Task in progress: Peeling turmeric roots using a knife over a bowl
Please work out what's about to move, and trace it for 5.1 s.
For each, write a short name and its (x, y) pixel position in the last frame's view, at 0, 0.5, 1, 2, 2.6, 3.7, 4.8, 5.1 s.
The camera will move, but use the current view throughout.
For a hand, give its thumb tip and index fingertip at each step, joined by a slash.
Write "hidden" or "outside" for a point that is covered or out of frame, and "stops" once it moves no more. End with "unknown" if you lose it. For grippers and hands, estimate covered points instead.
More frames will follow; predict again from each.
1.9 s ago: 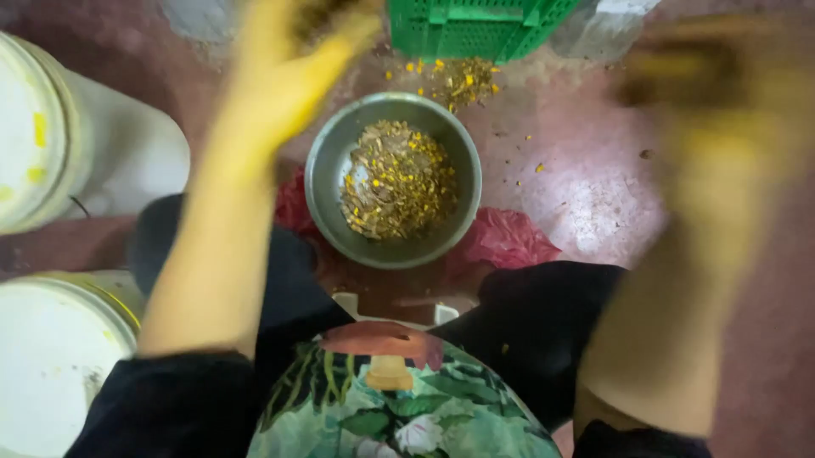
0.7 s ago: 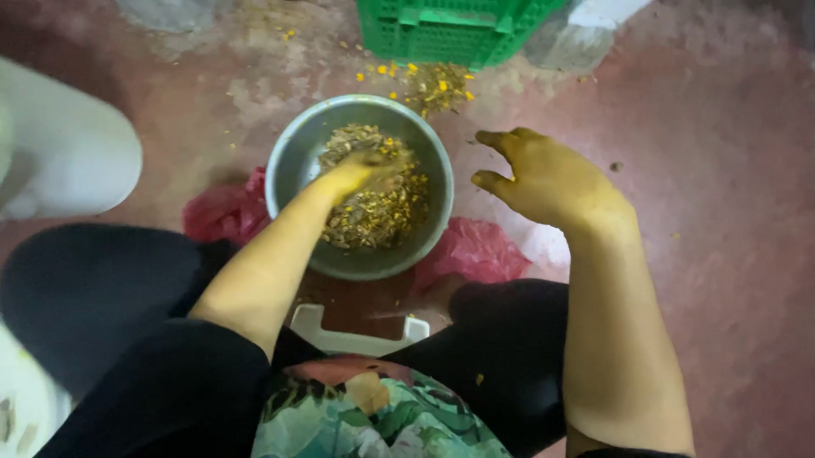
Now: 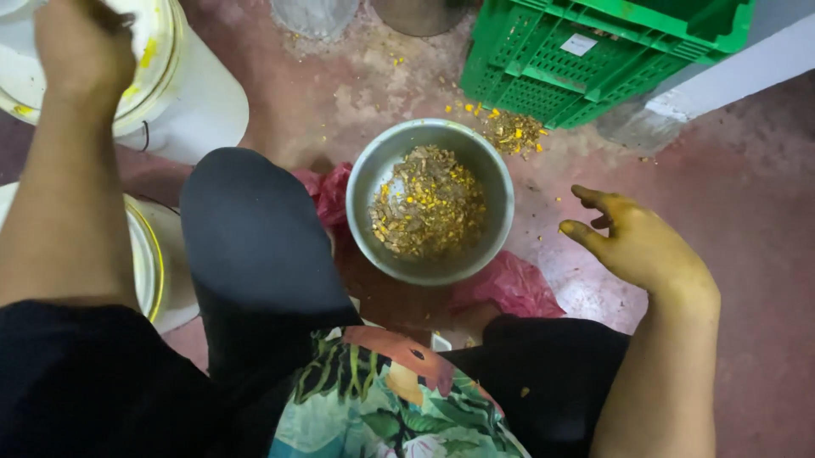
small paring knife: hidden hidden hidden hidden (472, 412) (500, 127) (481, 149) (476, 151)
slender turmeric root: hidden hidden hidden (449, 144) (483, 122) (491, 144) stops
left hand: (122, 32)/(123, 25) (226, 36)/(205, 19) (404, 178)/(415, 176) (452, 139)/(462, 132) (480, 125)/(498, 107) (482, 141)/(499, 128) (485, 142)/(502, 128) (492, 143)/(507, 133)
right hand: (563, 226)/(570, 191) (551, 236)/(557, 197) (569, 222)/(578, 190) (576, 391)/(571, 384) outside/(476, 447) (474, 172)/(523, 159) (475, 168)/(515, 176) (472, 174)/(507, 166)

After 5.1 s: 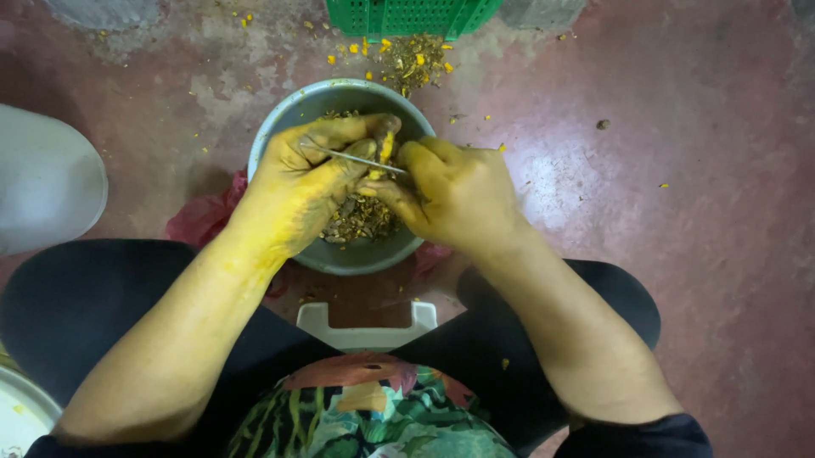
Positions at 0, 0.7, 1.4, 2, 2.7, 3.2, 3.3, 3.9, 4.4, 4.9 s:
small paring knife: (363, 160) (373, 128) (370, 160) (352, 177) (391, 158) (373, 163) (375, 164) (357, 179) (360, 146) (342, 151)
slender turmeric root: (383, 149) (378, 148) (379, 147) (374, 152) (376, 154) (378, 152) (378, 152) (373, 154) (365, 130) (358, 132)
left hand: (375, 151)/(390, 125) (364, 147)/(376, 146) (364, 144)/(377, 125) (360, 143)/(371, 120) (367, 157)/(377, 138) (369, 151)/(382, 132) (365, 156)/(375, 128) (364, 141)/(378, 118) (359, 136)/(370, 105) (350, 128)/(357, 101)
right hand: (369, 190)/(408, 162) (365, 202)/(409, 129) (362, 187)/(408, 163) (383, 180)/(393, 165) (366, 195)/(399, 144) (361, 199)/(402, 156) (360, 201)/(400, 155) (363, 188)/(404, 170) (396, 167)/(390, 116) (373, 185)/(382, 107)

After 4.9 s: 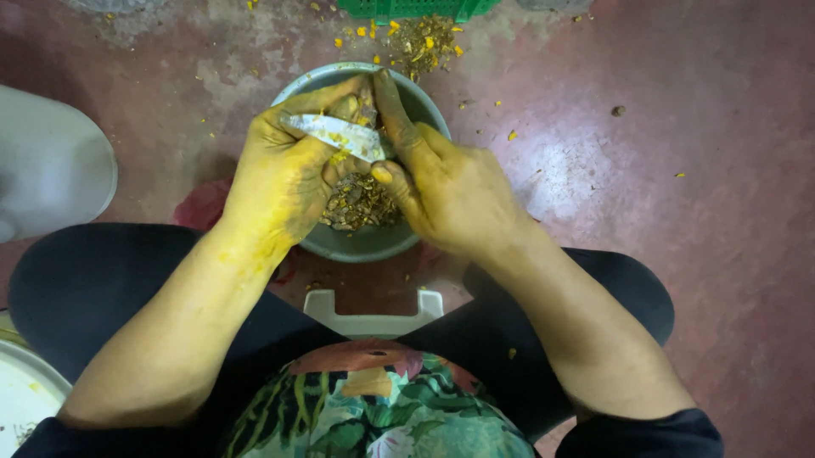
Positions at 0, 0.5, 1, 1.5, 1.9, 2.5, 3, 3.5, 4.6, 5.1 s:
small paring knife: (348, 136) (348, 126) (349, 137) (353, 128) (357, 106) (362, 102) (369, 91) (404, 59) (351, 124) (375, 81)
slender turmeric root: (364, 117) (362, 128) (363, 122) (363, 128) (366, 141) (370, 141) (380, 137) (380, 123) (369, 108) (375, 125)
left hand: (356, 112)/(363, 85) (349, 118)/(360, 91) (353, 116)/(363, 94) (354, 123)/(363, 93) (362, 129)/(371, 120) (369, 128)/(371, 113) (372, 131)/(374, 112) (363, 126)/(373, 94) (353, 129)/(362, 86) (364, 139)/(375, 104)
right hand: (379, 171)/(388, 91) (388, 161)/(382, 95) (385, 170)/(388, 98) (387, 163)/(394, 78) (393, 154)/(387, 78) (394, 151)/(389, 76) (395, 142)/(387, 71) (427, 111)/(423, 151) (378, 163)/(407, 62) (397, 135)/(391, 67)

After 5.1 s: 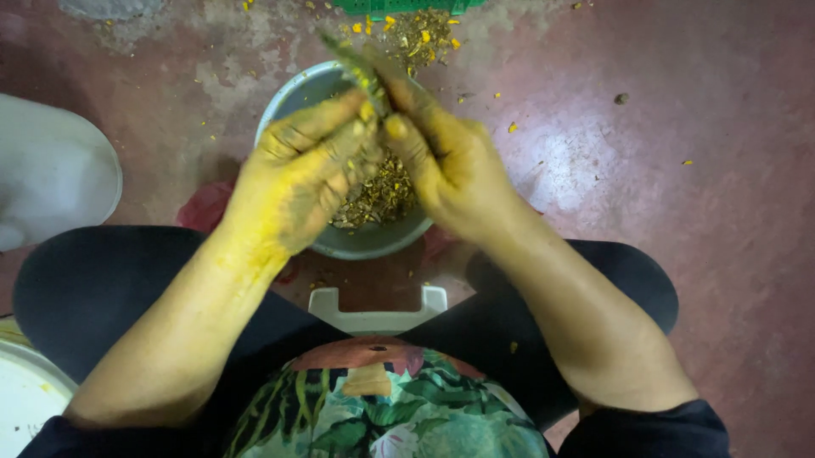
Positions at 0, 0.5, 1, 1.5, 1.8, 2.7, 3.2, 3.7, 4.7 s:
small paring knife: (364, 76) (362, 84) (353, 98) (362, 92) (353, 106) (357, 122) (352, 116) (368, 81) (358, 88)
slender turmeric root: (368, 121) (369, 126) (378, 108) (367, 107) (361, 96) (365, 104) (366, 105) (368, 124) (359, 139)
left hand: (357, 136)/(368, 100) (359, 139)/(364, 99) (363, 134)/(371, 102) (346, 119)/(357, 88) (345, 122)/(356, 88) (346, 129)/(357, 91) (347, 130)/(357, 100) (356, 136)/(362, 103) (343, 135)/(354, 111)
right hand: (389, 130)/(381, 62) (391, 135)/(380, 65) (385, 143)/(379, 63) (399, 138)/(386, 82) (382, 155)/(393, 62) (382, 155)/(396, 58) (381, 152)/(391, 68) (391, 137)/(384, 65) (388, 144)/(381, 68)

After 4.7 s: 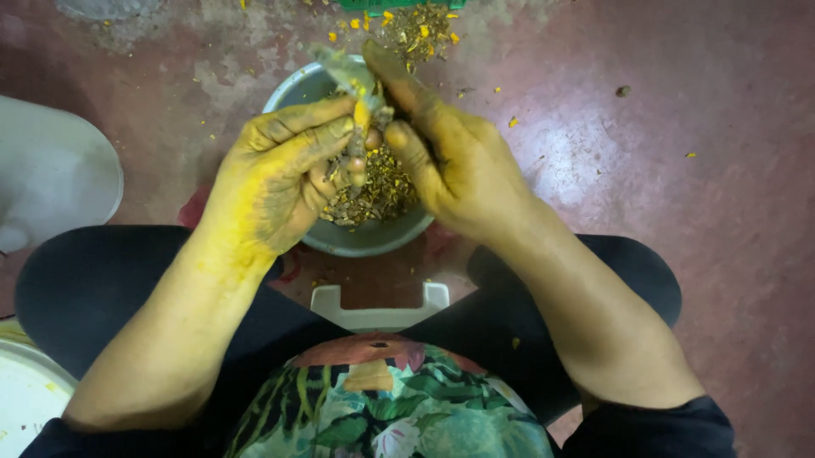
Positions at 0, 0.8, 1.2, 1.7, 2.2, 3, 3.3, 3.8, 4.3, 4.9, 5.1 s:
small paring knife: (358, 81) (375, 68) (428, 61) (409, 67) (339, 134) (346, 104) (378, 61) (350, 112) (349, 104) (352, 110) (361, 93)
slender turmeric root: (359, 134) (368, 124) (374, 129) (363, 118) (352, 138) (358, 144) (365, 128) (380, 118) (374, 111) (367, 119) (365, 123)
left hand: (344, 130)/(354, 105) (353, 135)/(363, 102) (368, 141)/(374, 98) (351, 121)/(359, 101) (340, 135)/(353, 107) (351, 132)/(363, 129) (350, 133)/(366, 109) (361, 143)/(363, 121) (366, 145)/(367, 126) (365, 139)/(360, 121) (349, 130)/(362, 88)
right hand: (389, 138)/(382, 61) (399, 122)/(392, 67) (410, 110)/(404, 116) (402, 125)/(398, 133) (368, 171)/(384, 69) (379, 147)/(360, 83) (412, 110)/(367, 75) (379, 154)/(386, 61) (382, 149)/(372, 70) (383, 150)/(376, 67) (392, 140)/(375, 66)

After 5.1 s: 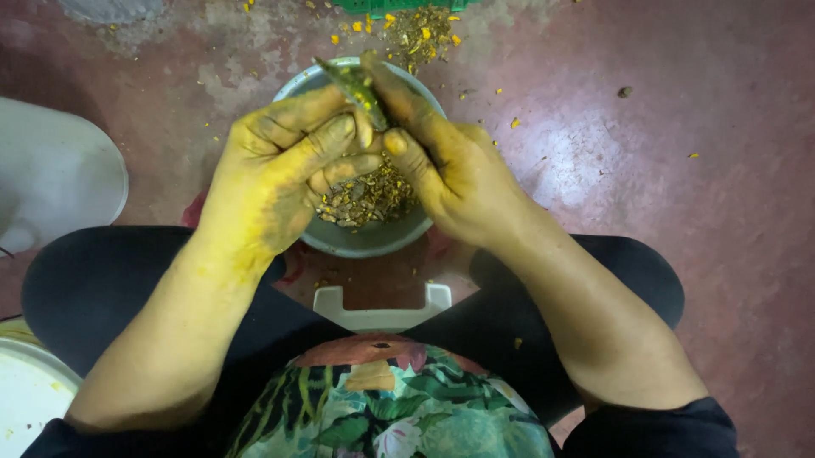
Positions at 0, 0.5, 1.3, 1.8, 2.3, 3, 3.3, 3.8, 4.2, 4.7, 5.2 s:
small paring knife: (359, 94) (354, 123) (338, 141) (332, 158) (338, 124) (323, 152) (326, 159) (352, 103) (407, 91) (445, 129) (445, 124)
slender turmeric root: (363, 125) (361, 119) (340, 105) (337, 108) (357, 137) (340, 106) (344, 121) (368, 147) hidden hidden hidden
left hand: (347, 131)/(360, 90) (356, 148)/(358, 133) (324, 124)/(331, 97) (331, 111)/(332, 64) (346, 141)/(342, 120) (334, 142)/(337, 77) (335, 125)/(343, 82) (352, 141)/(355, 115) (374, 149)/(380, 135) (297, 2)/outside (329, 132)/(338, 92)
right hand: (390, 141)/(372, 68) (386, 160)/(375, 79) (374, 178)/(374, 77) (368, 189)/(364, 94) (374, 168)/(376, 79) (361, 184)/(347, 124) (363, 192)/(364, 99) (380, 145)/(370, 75) (429, 122)/(444, 41) (458, 145)/(461, 92) (468, 152)/(453, 120)

